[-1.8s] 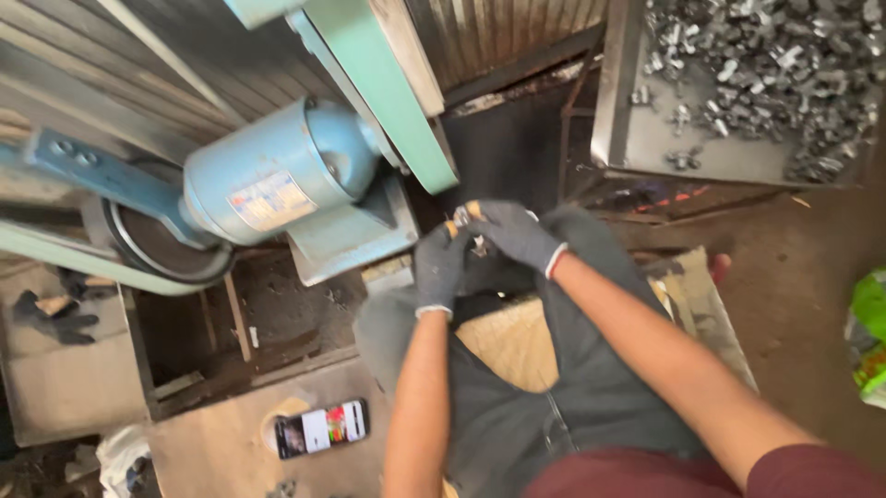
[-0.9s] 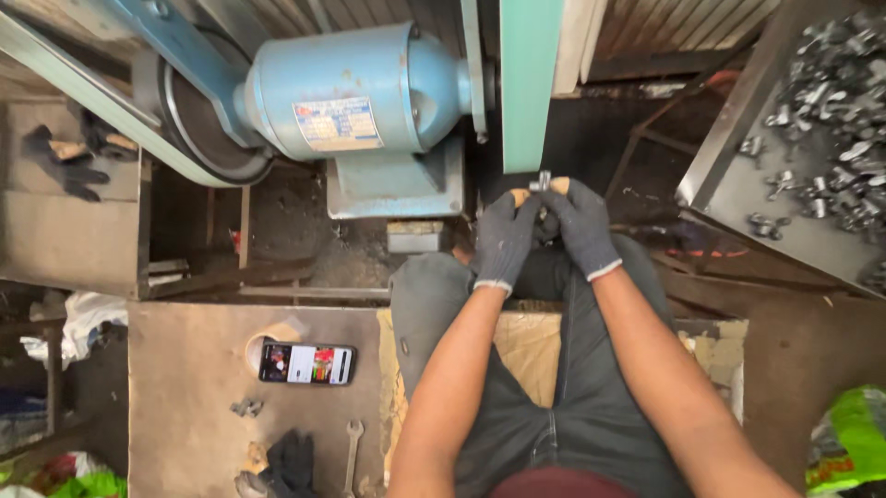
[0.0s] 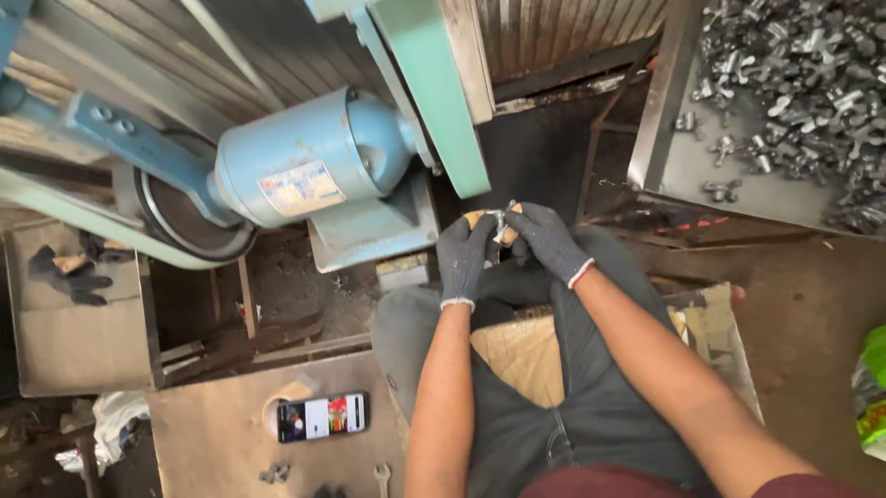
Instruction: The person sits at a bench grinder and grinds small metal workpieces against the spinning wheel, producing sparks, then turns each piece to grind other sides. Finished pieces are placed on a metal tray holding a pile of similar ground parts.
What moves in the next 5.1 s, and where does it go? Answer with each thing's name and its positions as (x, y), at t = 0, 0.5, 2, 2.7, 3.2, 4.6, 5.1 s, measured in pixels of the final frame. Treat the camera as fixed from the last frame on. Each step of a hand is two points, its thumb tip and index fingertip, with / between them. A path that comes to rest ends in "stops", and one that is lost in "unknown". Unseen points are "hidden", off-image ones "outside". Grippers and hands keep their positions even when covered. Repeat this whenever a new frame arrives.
small metal wing-shaped workpiece: (684, 122) (684, 122) (684, 122) (684, 122) hidden (486, 209) (496, 191)
left hand: (488, 220)/(492, 219) (489, 212)/(488, 227) (487, 216)/(483, 227) (495, 224)/(487, 224) (544, 237)/(532, 235) (484, 219)/(479, 235) (493, 198)/(492, 209)
right hand: (513, 218)/(511, 228) (509, 202)/(507, 202) (507, 208)/(501, 204) (546, 190)/(542, 177) (665, 124)/(668, 96) (491, 218)/(485, 210) (505, 203)/(503, 201)

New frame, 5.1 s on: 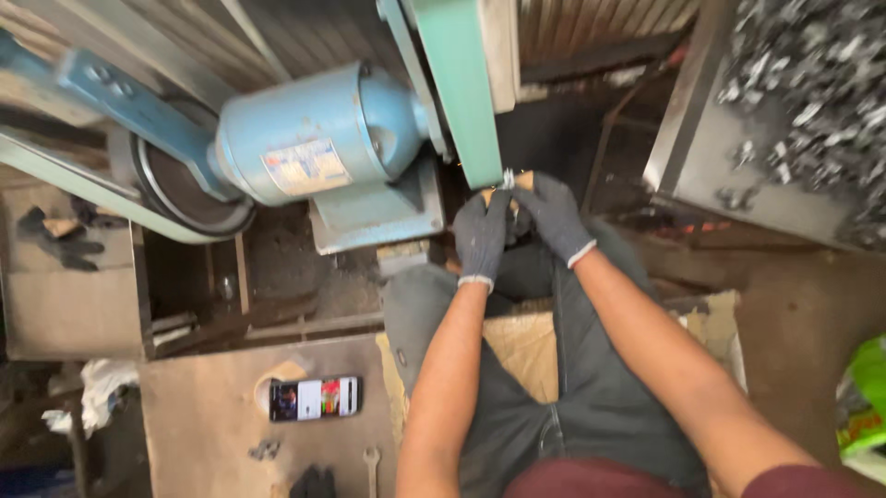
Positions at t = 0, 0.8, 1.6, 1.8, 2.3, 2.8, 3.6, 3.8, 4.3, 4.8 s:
small metal wing-shaped workpiece: (507, 181) (491, 196) (506, 212) (493, 198) (508, 204) (509, 190) hidden hidden hidden hidden
small metal wing-shaped workpiece: (743, 154) (743, 154) (743, 154) (743, 154) (743, 154) (743, 154) (615, 202) (579, 216) (518, 226) (486, 200)
left hand: (504, 189)/(502, 199) (493, 201)/(490, 207) (498, 224)/(493, 211) (491, 209)/(482, 222) (503, 205)/(499, 214) (494, 210)/(489, 208) (548, 248)/(542, 238) (546, 252)/(544, 233) (514, 241)/(503, 242) (485, 209)/(484, 218)
right hand: (515, 194)/(513, 192) (507, 193)/(511, 200) (517, 218)/(511, 219) (507, 204)/(502, 208) (523, 204)/(517, 198) (524, 196)/(521, 187) (675, 136)/(689, 125) (569, 215)/(585, 186) (523, 239)/(512, 217) (497, 203)/(490, 206)

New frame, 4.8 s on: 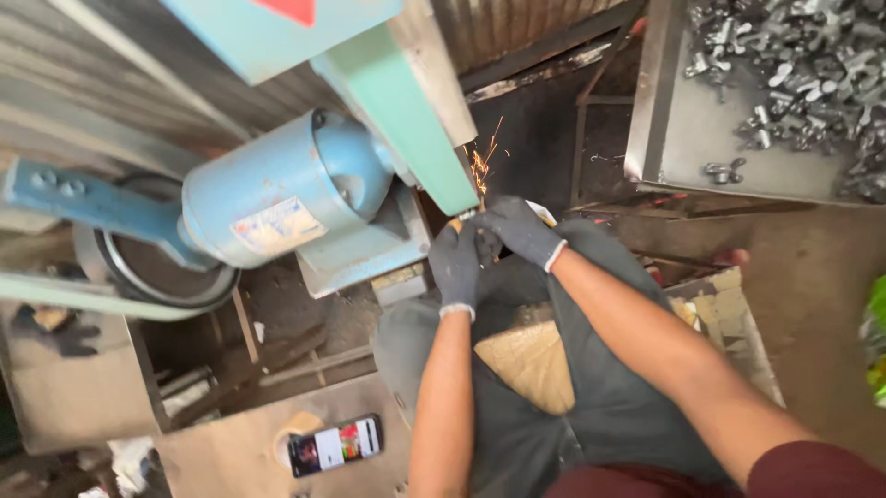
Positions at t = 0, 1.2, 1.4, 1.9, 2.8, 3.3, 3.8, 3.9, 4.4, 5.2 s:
small metal wing-shaped workpiece: (468, 216) (495, 218) (483, 223) (491, 201) (475, 210) (485, 198) hidden hidden hidden hidden
small metal wing-shaped workpiece: (724, 172) (724, 172) (724, 172) (724, 172) (724, 172) (724, 172) (724, 172) (695, 181) (550, 228) (514, 248)
left hand: (469, 225)/(470, 233) (486, 234)/(484, 223) (479, 226)/(480, 234) (482, 213)/(482, 225) (472, 212)/(477, 222) (485, 213)/(481, 217) (499, 241)/(494, 237) (515, 245)/(506, 242) (546, 252)/(535, 230) (516, 260)/(517, 261)
right hand: (479, 216)/(473, 220) (502, 225)/(499, 218) (494, 217)/(496, 225) (503, 206)/(507, 201) (484, 199)/(484, 204) (500, 196)/(497, 200) (640, 170)/(642, 149) (693, 166)/(701, 142) (558, 210)/(563, 186) (521, 251)/(504, 234)

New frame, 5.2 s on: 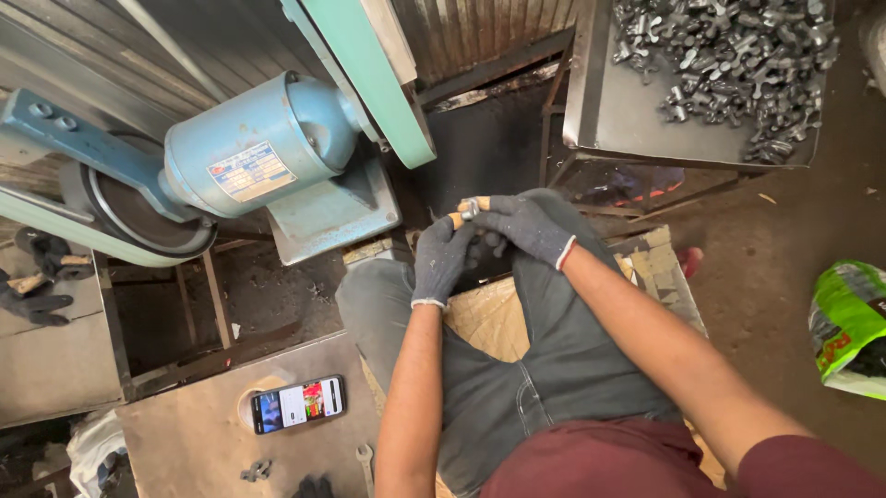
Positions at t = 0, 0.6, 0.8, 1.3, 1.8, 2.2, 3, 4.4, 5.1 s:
small metal wing-shaped workpiece: (469, 209) (435, 189) (439, 188) (444, 165) (455, 187) (432, 180) (449, 193) hidden hidden
left hand: (472, 221)/(474, 225) (438, 199)/(441, 211) (440, 198)/(439, 206) (447, 178)/(453, 192) (448, 198)/(445, 191) (434, 187)/(436, 199) (442, 204)/(432, 193) (465, 216)/(457, 213) (492, 222)/(501, 213)
right hand: (476, 213)/(464, 202) (445, 192)/(443, 196) (448, 190)/(446, 189) (460, 178)/(455, 180) (462, 195)/(461, 190) (448, 182)/(452, 185) (462, 199)/(459, 206) (569, 97)/(574, 85) (519, 180)/(513, 159)

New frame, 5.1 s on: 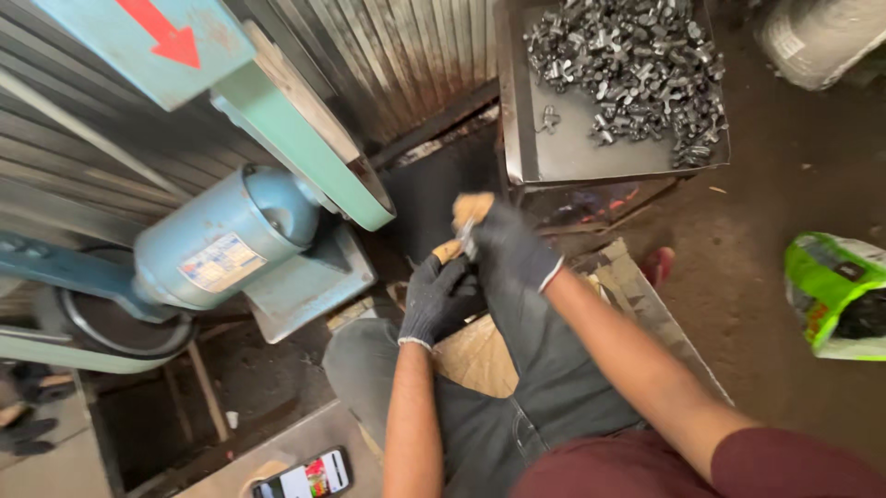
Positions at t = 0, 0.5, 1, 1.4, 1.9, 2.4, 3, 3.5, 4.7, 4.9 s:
small metal wing-shaped workpiece: (467, 238) (432, 257) (403, 244) (401, 240) (411, 229) (418, 251) (419, 239) (414, 249) (425, 233) hidden
left hand: (460, 266)/(467, 256) (436, 270)/(429, 272) (404, 251)/(410, 260) (406, 252)/(411, 255) (409, 239)/(412, 241) (411, 251)/(412, 251) (411, 246)/(415, 247) (409, 257)/(402, 261) (416, 252)/(411, 245) (432, 258)/(426, 255)
right hand: (475, 224)/(466, 206) (442, 264)/(431, 252) (411, 249)/(412, 252) (411, 243)/(406, 241) (423, 234)/(418, 230) (424, 242)/(425, 246) (426, 241)/(420, 229) (425, 250)/(422, 255) (443, 206)/(439, 198) (526, 122)/(541, 116)

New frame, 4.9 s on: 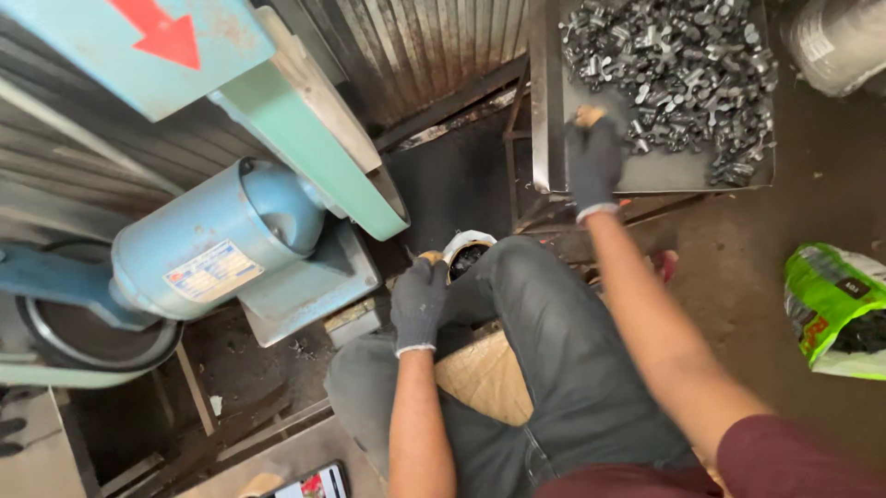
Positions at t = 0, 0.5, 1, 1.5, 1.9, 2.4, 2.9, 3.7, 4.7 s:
small metal wing-shaped workpiece: (581, 122) (477, 239) (420, 249) (412, 246) (430, 230) (433, 252) (411, 240) (432, 255) (428, 226)
left hand: (443, 264)/(436, 259) (462, 264)/(467, 256) (429, 270)/(422, 275) (415, 256)/(419, 263) (420, 247)/(423, 250) (428, 262)/(417, 249) (410, 245)/(412, 248) (424, 269)/(412, 258) (426, 240)/(427, 257)
right hand: (557, 122)/(573, 116) (489, 217)/(476, 206) (434, 268)/(422, 256) (415, 245)/(414, 246) (430, 236)/(427, 236) (442, 253)/(438, 240) (422, 234)/(423, 233) (442, 259)/(433, 259) (433, 222)/(428, 225)

